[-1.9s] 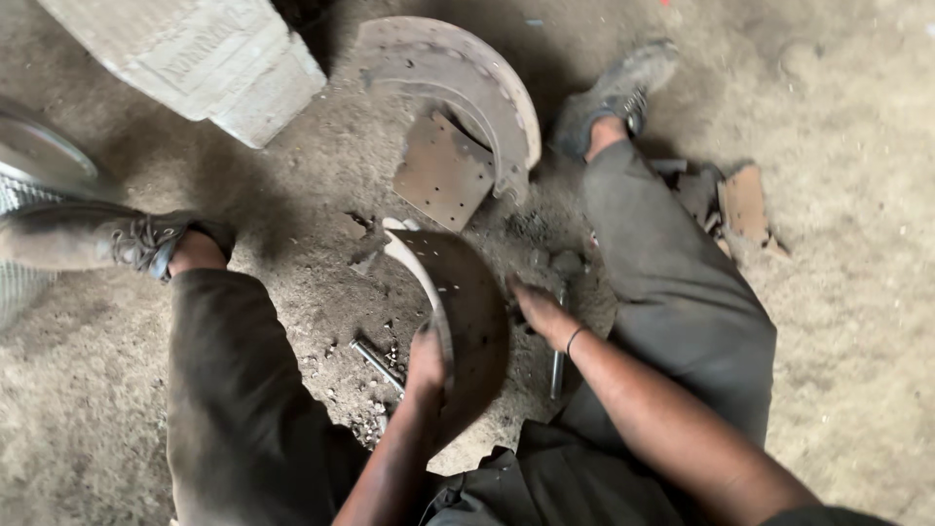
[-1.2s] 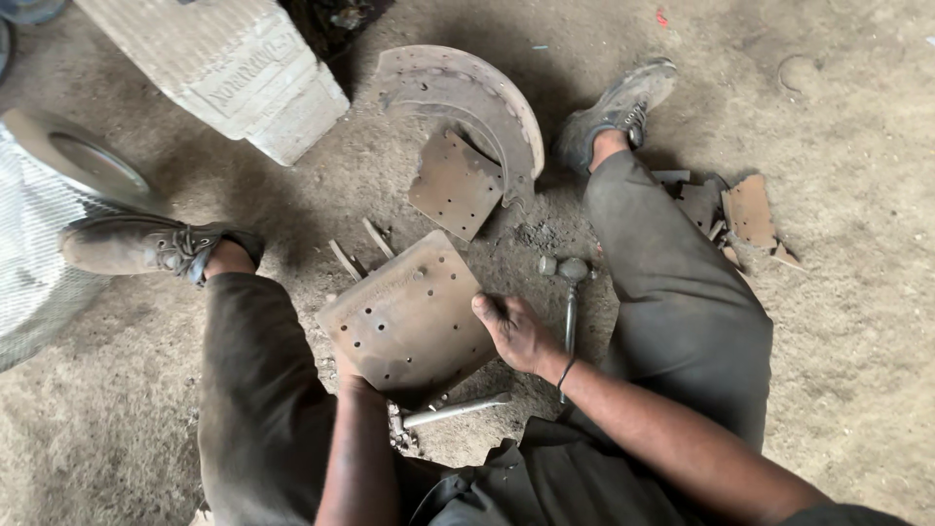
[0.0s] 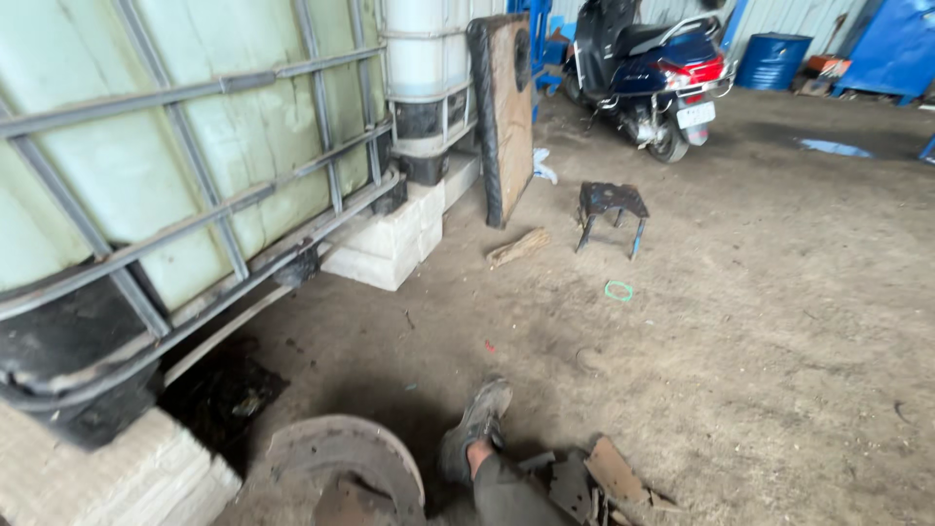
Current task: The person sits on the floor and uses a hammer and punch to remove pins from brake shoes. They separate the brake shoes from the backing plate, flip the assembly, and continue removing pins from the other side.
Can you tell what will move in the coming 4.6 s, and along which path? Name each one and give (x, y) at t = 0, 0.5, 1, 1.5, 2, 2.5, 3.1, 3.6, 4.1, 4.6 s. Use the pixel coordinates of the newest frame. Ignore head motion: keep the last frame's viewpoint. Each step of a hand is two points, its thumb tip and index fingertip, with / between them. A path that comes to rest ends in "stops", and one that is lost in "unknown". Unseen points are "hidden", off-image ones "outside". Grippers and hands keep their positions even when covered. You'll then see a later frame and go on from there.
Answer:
right hand: (481, 481)/(508, 487) outside outside outside outside outside outside outside outside outside

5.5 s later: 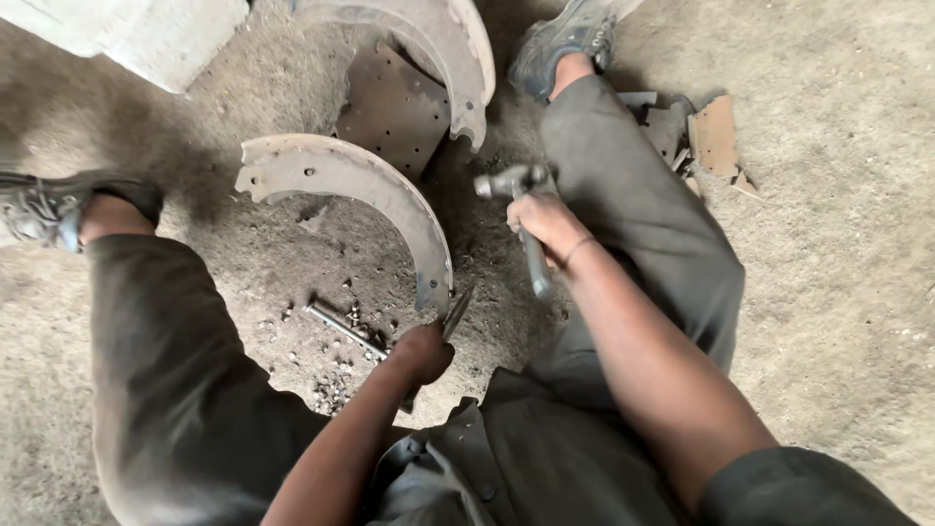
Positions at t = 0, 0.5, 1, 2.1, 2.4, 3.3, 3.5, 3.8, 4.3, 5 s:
ball-peen hammer: (524, 216) (581, 276) (626, 291) (598, 303) (598, 301) outside outside (631, 316) outside (857, 288)
flat steel chisel: (437, 348) (481, 361) (491, 259) (505, 240) (514, 256) (505, 267) (514, 270) (519, 275) (505, 273) (501, 265)
left hand: (446, 350)/(442, 332) (491, 367)/(496, 337) (498, 263)/(489, 225) (522, 253)/(520, 208) (542, 264)/(531, 237) (510, 285)/(497, 256) (512, 289)/(508, 262) (511, 294)/(516, 279) (500, 286)/(496, 271) (494, 281)/(487, 267)
right hand: (511, 221)/(513, 219) (573, 315)/(570, 305) (617, 345)/(607, 316) (597, 355)/(588, 327) (598, 354)/(589, 325) (839, 372)/(789, 341) (631, 344)/(632, 346) (632, 349)/(633, 363) (671, 356)/(671, 354) (719, 374)/(696, 356)

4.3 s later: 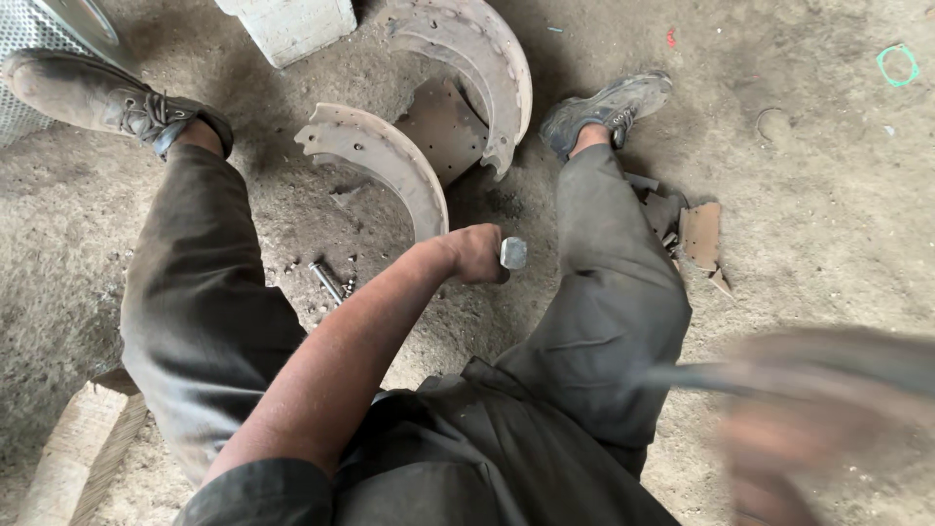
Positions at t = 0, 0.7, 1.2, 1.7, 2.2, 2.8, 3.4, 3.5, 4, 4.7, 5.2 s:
curved metal brake shoe: (403, 165) (403, 165) (403, 165) (403, 165) (423, 185) (421, 184) stops
ball-peen hammer: (818, 373) (764, 282) (556, 308) (530, 319) (487, 352) stops
flat steel chisel: (510, 253) (507, 258) (472, 345) (420, 339) (391, 340) stops
left hand: (501, 276)/(501, 265) (496, 278)/(493, 268) (469, 366)/(468, 348) (420, 359)/(408, 338) (448, 254)/(441, 244) (430, 248)/(437, 253) (431, 259)/(434, 255) (431, 261)/(437, 254) (422, 267)/(434, 252) (422, 271)/(435, 252) (427, 266)/(434, 254)
right hand: (624, 334)/(625, 344) (658, 350)/(644, 338) (548, 345)/(568, 358) (532, 358)/(541, 361) (478, 364)/(482, 353) (482, 371)/(486, 364) (479, 362)/(484, 359) (481, 359)/(485, 358) stops

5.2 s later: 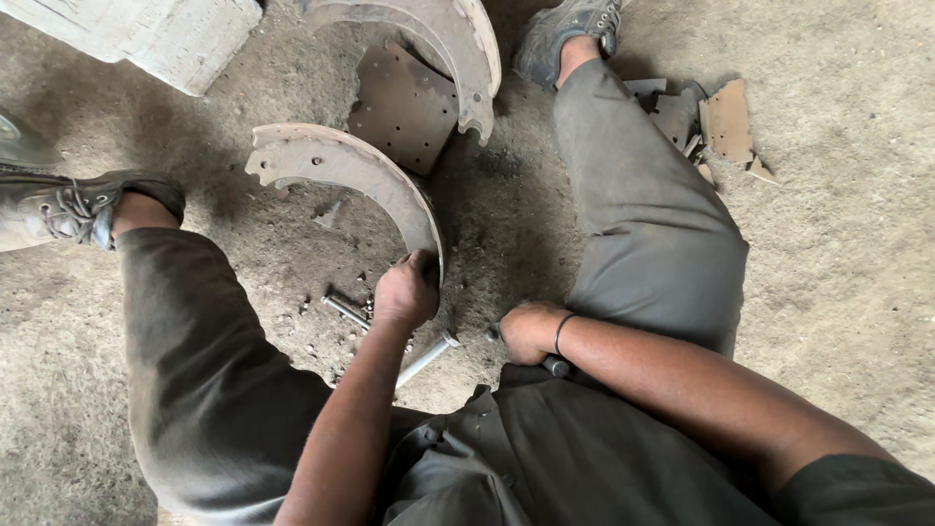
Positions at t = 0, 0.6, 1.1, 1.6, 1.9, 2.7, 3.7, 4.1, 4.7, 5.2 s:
curved metal brake shoe: (383, 178) (380, 180) (382, 180) (381, 180) (381, 178) (382, 182) (379, 195) (373, 232) (357, 235) (357, 235)
round steel punch: (355, 317) (355, 317) (355, 317) (355, 317) (355, 317) (355, 317) (355, 317) (355, 317) (355, 317) (386, 332)
left hand: (431, 274)/(433, 256) (430, 275)/(435, 250) (434, 272)/(438, 257) (433, 273)/(435, 263) (434, 270)/(438, 259) (435, 266)/(436, 255) (428, 228)/(422, 228) (382, 276)/(382, 277) (313, 275)/(332, 288) (372, 310)/(364, 334)

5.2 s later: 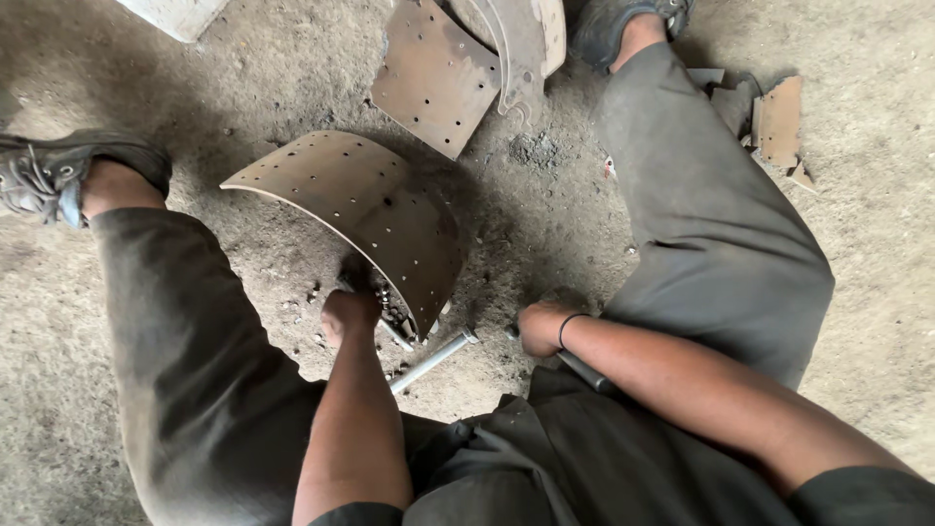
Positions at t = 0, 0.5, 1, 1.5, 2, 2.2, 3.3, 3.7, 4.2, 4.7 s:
ball-peen hammer: (548, 343) (592, 261) (675, 328) (656, 333) (648, 335) (643, 333) (661, 332) (591, 354) (603, 337) (613, 347)
round steel punch: (383, 319) (359, 322) (498, 337) (497, 336) (495, 336) (494, 334) (486, 330) (484, 337) (481, 333) (481, 326)
left hand: (363, 290)/(353, 316) (361, 287)/(357, 282) (563, 343)/(536, 340) (552, 332)/(530, 334) (550, 329)/(527, 330) (549, 328)/(526, 330) (533, 327)/(519, 325) (526, 333)/(510, 329) (524, 324)/(518, 319) (520, 323)/(510, 320)
right hand: (538, 340)/(542, 336) (587, 309)/(581, 292) (666, 368)/(665, 369) (643, 371)/(639, 369) (635, 374)/(639, 372) (632, 376)/(632, 365) (654, 361)/(669, 385) (588, 376)/(615, 390) (597, 356)/(624, 379) (619, 365)/(640, 387)

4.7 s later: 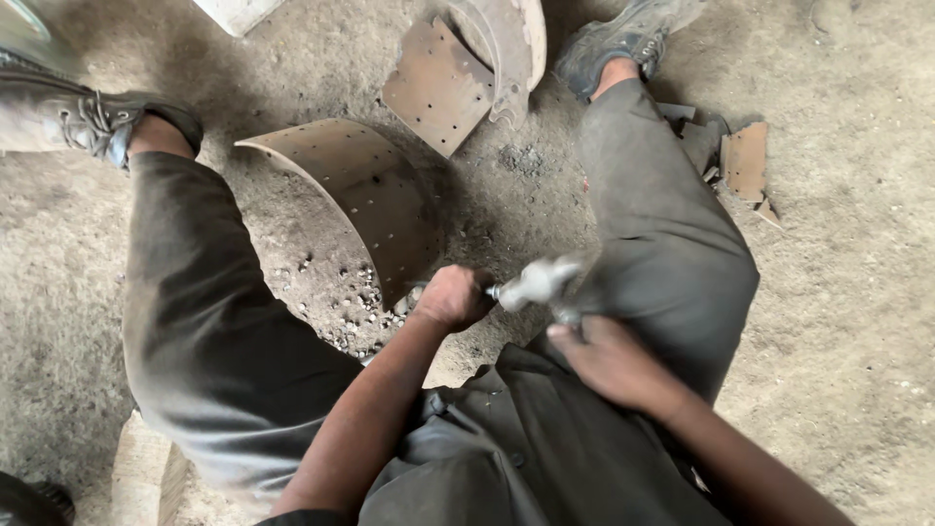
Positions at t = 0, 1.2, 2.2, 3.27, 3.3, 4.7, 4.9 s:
curved metal brake shoe: (368, 193) (342, 180) (334, 134) stops
ball-peen hammer: (564, 311) (497, 270) (524, 256) (534, 262) (540, 261) (495, 271) (515, 268)
round steel punch: (456, 289) hidden (420, 252) (421, 245) (421, 245) (413, 253) (405, 245)
left hand: (494, 299)/(486, 297) (368, 220)/(353, 215) (431, 247)/(431, 248) (468, 255)/(458, 252) (467, 254)/(458, 251) (449, 273)/(443, 256) (438, 267)/(435, 254)
right hand: (566, 325)/(586, 352) (469, 283)/(486, 275) (490, 263)/(502, 250) (504, 271)/(508, 254) (511, 269)/(515, 256) (490, 282)/(496, 273) (498, 287)/(498, 266)

